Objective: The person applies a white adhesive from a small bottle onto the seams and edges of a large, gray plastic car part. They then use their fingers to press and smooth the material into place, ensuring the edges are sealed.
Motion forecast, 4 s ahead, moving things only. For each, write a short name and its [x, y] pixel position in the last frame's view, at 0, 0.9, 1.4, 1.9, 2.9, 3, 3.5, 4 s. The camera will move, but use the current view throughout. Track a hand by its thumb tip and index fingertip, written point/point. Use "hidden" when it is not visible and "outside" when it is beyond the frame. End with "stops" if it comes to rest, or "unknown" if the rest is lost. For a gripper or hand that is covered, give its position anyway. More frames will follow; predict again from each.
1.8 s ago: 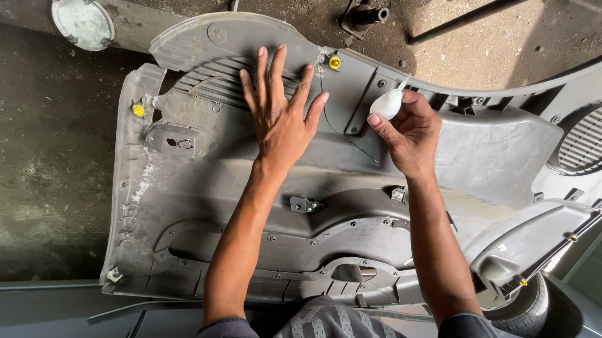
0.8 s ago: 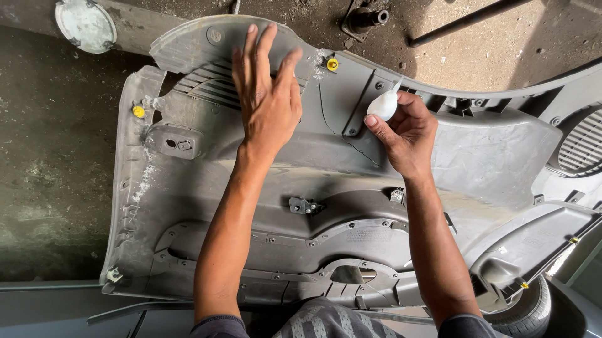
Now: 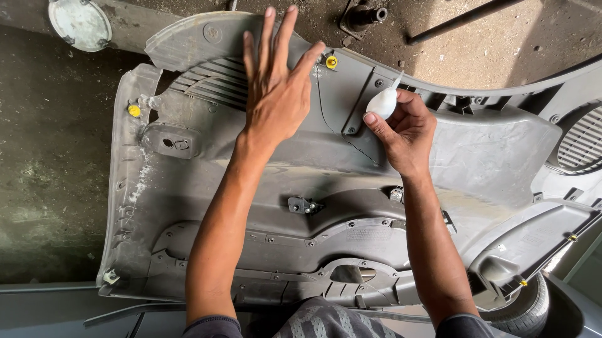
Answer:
left hand: [304, 77]/[321, 50] [302, 62]/[320, 51] [299, 69]/[317, 61] [294, 84]/[312, 59] [301, 89]/[313, 57] [301, 86]/[311, 56] [300, 77]/[316, 60] [300, 65]/[318, 56]

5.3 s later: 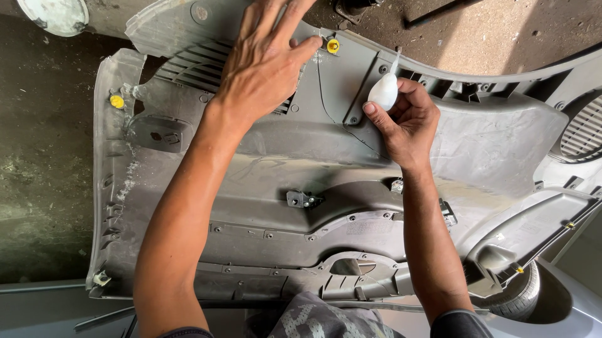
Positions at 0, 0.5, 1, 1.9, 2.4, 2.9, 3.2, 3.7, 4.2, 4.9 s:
small white glue bottle: [384, 90] [385, 91] [387, 93] [389, 91] [393, 85] [371, 90] [366, 89] [364, 87] [363, 84] [363, 80]
left hand: [294, 48]/[303, 47] [315, 92]/[311, 52] [329, 99]/[310, 56] [344, 94]/[316, 44] [339, 97]/[314, 48] [288, 88]/[265, 42] stops
right hand: [368, 106]/[388, 87] [369, 107]/[389, 87] [371, 109]/[390, 88] [377, 106]/[394, 86] [392, 92]/[398, 74] [369, 92]/[380, 84] [363, 90]/[375, 84] [359, 88]/[372, 81] [357, 84]/[371, 77] [357, 81]/[370, 74]

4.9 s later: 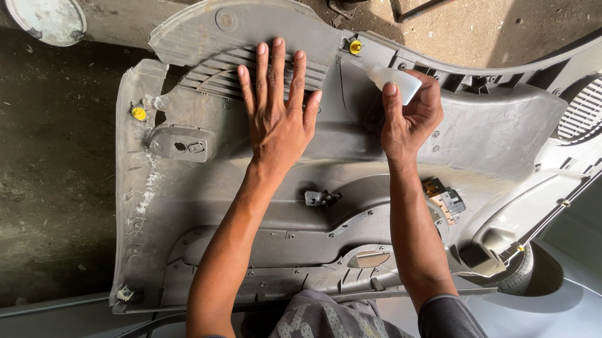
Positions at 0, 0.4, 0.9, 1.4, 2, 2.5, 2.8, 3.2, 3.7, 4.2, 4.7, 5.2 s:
small white glue bottle: [396, 83] [397, 82] [401, 68] [402, 67] [400, 67] [403, 65] [402, 64] [403, 61] [403, 58] [401, 61] [424, 72] [438, 158]
left hand: [319, 93]/[300, 51] [319, 93]/[302, 51] [320, 92]/[302, 51] [319, 92]/[302, 49] [319, 92]/[302, 49] [319, 93]/[302, 50] [319, 93]/[302, 50] [319, 94]/[301, 51] [319, 93]/[301, 51] [318, 93]/[300, 51] [319, 93]/[301, 51] [328, 118]/[317, 79]
right hand: [392, 84]/[403, 76] [393, 82]/[403, 75] [399, 68]/[409, 60] [398, 67]/[409, 60] [397, 67]/[408, 61] [398, 64]/[409, 59] [397, 64]/[409, 59] [397, 61]/[409, 56] [397, 58]/[409, 52] [396, 60]/[407, 57] [428, 73]/[426, 68] [446, 157]/[435, 138]

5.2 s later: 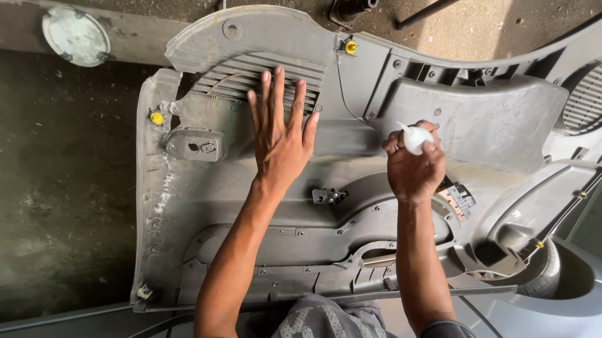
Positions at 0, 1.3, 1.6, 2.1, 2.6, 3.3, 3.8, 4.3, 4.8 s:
small white glue bottle: [417, 140] [124, 253] [33, 231] outside [115, 48] stops
round dish of white powder: [76, 37] [76, 37] [76, 37] [76, 37] [76, 37] [95, 67] [48, 90] [17, 95] [7, 97]
left hand: [316, 114]/[301, 78] [142, 249]/[137, 226] [66, 228]/[56, 208] [48, 128]/[35, 108] [43, 56]/[23, 38] [69, 70]/[72, 64] [18, 83]/[24, 75] outside outside
right hand: [429, 142]/[418, 126] [178, 237]/[176, 217] [114, 215]/[99, 196] [35, 132]/[27, 99] [134, 61]/[139, 55] [159, 103]/[171, 95] [81, 92]/[89, 84] [77, 109]/[80, 96] [41, 111]/[36, 92]

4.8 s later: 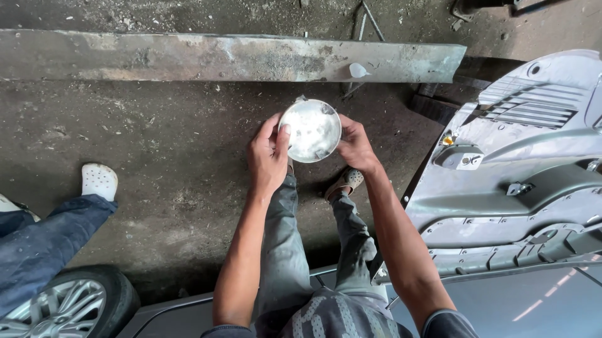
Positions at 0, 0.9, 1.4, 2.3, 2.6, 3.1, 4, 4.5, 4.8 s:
round dish of white powder: [310, 130] [321, 130] [325, 124] [310, 71] [305, 71] [323, 64] stops
left hand: [286, 127]/[284, 116] [298, 128]/[296, 115] [302, 123]/[300, 109] [294, 73]/[292, 66] [284, 77]/[272, 68] [294, 171]/[280, 161] [562, 139]/[566, 124] [551, 111]/[562, 89] [544, 116]/[561, 95]
right hand: [324, 138]/[322, 122] [341, 137]/[345, 120] [345, 131]/[348, 120] [414, 161]/[416, 159] [468, 182]/[459, 176] [584, 233]/[567, 230] outside/[590, 94] [587, 88]/[577, 88] [587, 88]/[576, 87]

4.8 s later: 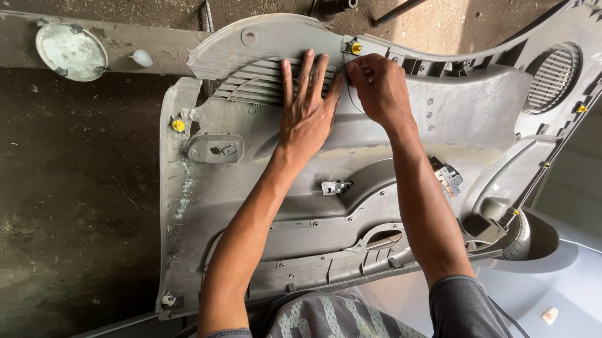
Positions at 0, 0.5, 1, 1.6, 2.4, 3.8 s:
left hand: [329, 98]/[339, 75] [330, 100]/[340, 74] [335, 97]/[340, 73] [339, 96]/[341, 75] [369, 104]/[343, 67] [360, 106]/[349, 67]
right hand: [352, 64]/[353, 66] [351, 65]/[353, 64] [353, 68]/[353, 69] [351, 72]/[356, 74] [386, 80]/[389, 75] [373, 88]/[372, 70]

